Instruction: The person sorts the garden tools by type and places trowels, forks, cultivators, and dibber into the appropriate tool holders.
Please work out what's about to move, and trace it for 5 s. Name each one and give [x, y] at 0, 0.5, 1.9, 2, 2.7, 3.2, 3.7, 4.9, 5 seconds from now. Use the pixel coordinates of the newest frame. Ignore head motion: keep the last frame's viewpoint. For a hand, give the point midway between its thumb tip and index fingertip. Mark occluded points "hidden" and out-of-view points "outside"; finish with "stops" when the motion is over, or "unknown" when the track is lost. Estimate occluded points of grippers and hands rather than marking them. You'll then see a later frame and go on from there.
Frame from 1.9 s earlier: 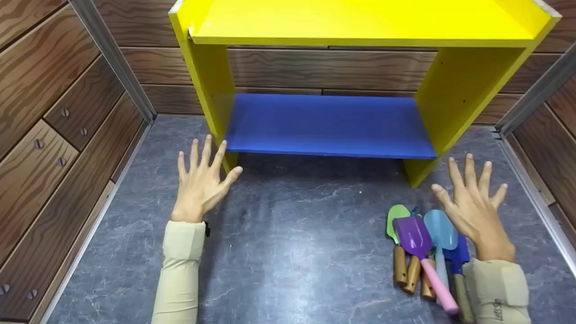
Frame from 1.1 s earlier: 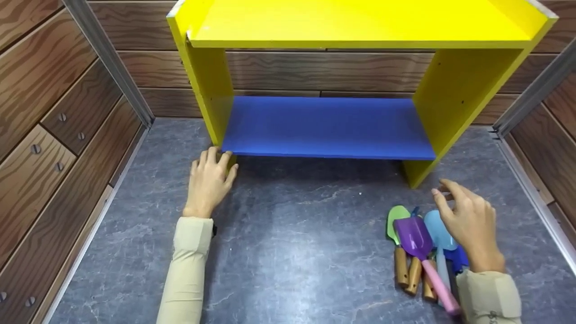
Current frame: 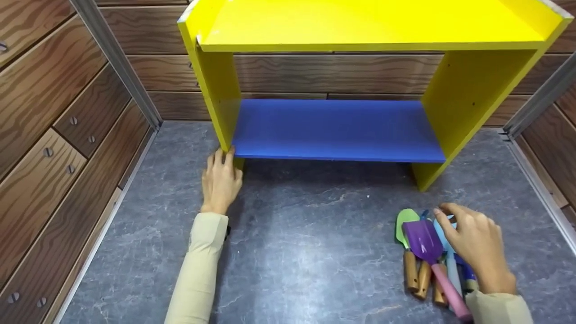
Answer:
purple shovel with pink handle: [434, 264] [434, 264] [436, 234] [435, 231] [435, 232] [439, 233] [443, 222] [406, 189] [401, 188]
light blue plastic shovel: [448, 253] [448, 253] [454, 225] [453, 222] [446, 210] stops
blue hand cultivator with wooden handle: [425, 267] [425, 267] [426, 246] stops
right hand: [440, 212] [439, 233] [425, 241] [426, 237] [443, 237] [455, 246] [458, 237] [421, 203] [417, 200]

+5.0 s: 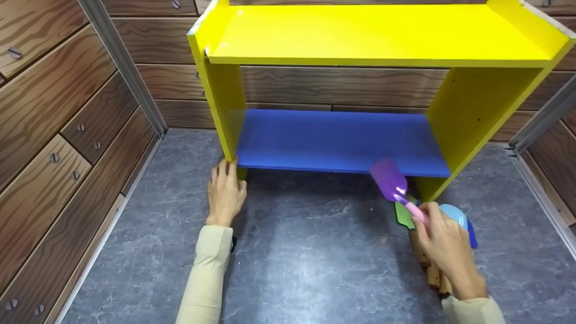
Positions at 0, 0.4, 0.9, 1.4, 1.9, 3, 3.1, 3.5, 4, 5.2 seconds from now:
purple shovel with pink handle: [406, 202] [389, 198] [375, 192] [362, 191] [351, 189] [321, 165] [314, 161] [303, 154] [288, 142] [264, 130]
right hand: [422, 215] [406, 210] [391, 205] [382, 206] [372, 203] [340, 185] [336, 184] [326, 182] [302, 166] [268, 160]

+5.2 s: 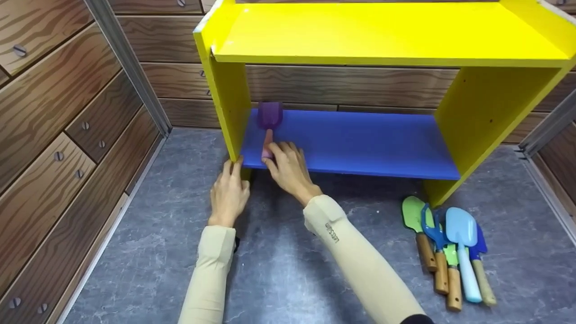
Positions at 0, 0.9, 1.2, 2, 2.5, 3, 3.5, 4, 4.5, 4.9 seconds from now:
left hand: [253, 172] [253, 170] [252, 171] [253, 172] [253, 170] [253, 168] [250, 173] [251, 165] [253, 155] [254, 154]
right hand: [273, 161] [297, 167] [312, 174] [339, 181] [349, 186] [372, 191] [385, 200] [391, 204] [399, 207] [416, 213]

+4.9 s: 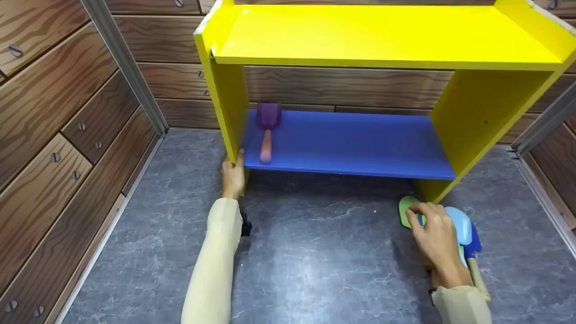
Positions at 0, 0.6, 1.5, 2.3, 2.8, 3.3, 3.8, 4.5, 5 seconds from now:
light blue plastic shovel: [462, 243] [462, 243] [462, 243] [452, 246] [457, 245] [461, 245] [430, 231] [410, 207] [378, 184]
left hand: [252, 155] [251, 154] [252, 154] [251, 154] [250, 157] [254, 165] [260, 165] [257, 176] [259, 176]
right hand: [413, 213] [424, 224] [447, 242] [459, 256] [462, 260] [466, 254] [442, 246] [419, 227] [391, 203]

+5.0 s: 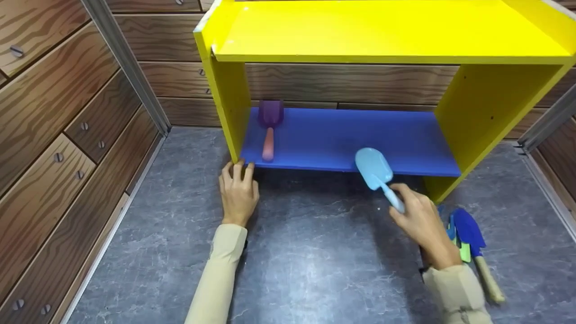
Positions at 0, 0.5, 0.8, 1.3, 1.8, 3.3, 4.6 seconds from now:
light blue plastic shovel: [382, 184] [358, 172] [352, 166] [348, 161] [354, 153] [350, 134] [348, 133]
right hand: [395, 200] [373, 187] [368, 184] [365, 175] [373, 175] [360, 164] [392, 183]

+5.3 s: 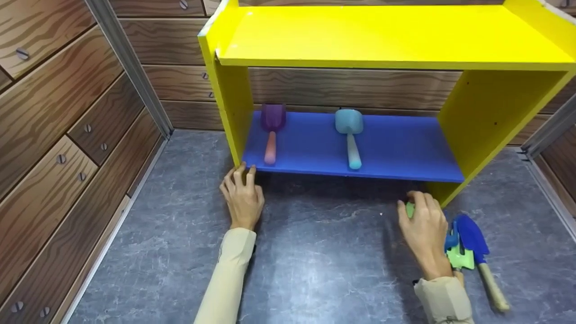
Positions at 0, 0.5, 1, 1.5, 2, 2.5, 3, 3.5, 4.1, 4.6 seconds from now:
right hand: [408, 202] [416, 213] [424, 225] [430, 234] [443, 249] [448, 259] [444, 269] [457, 258] [470, 247] [469, 246]

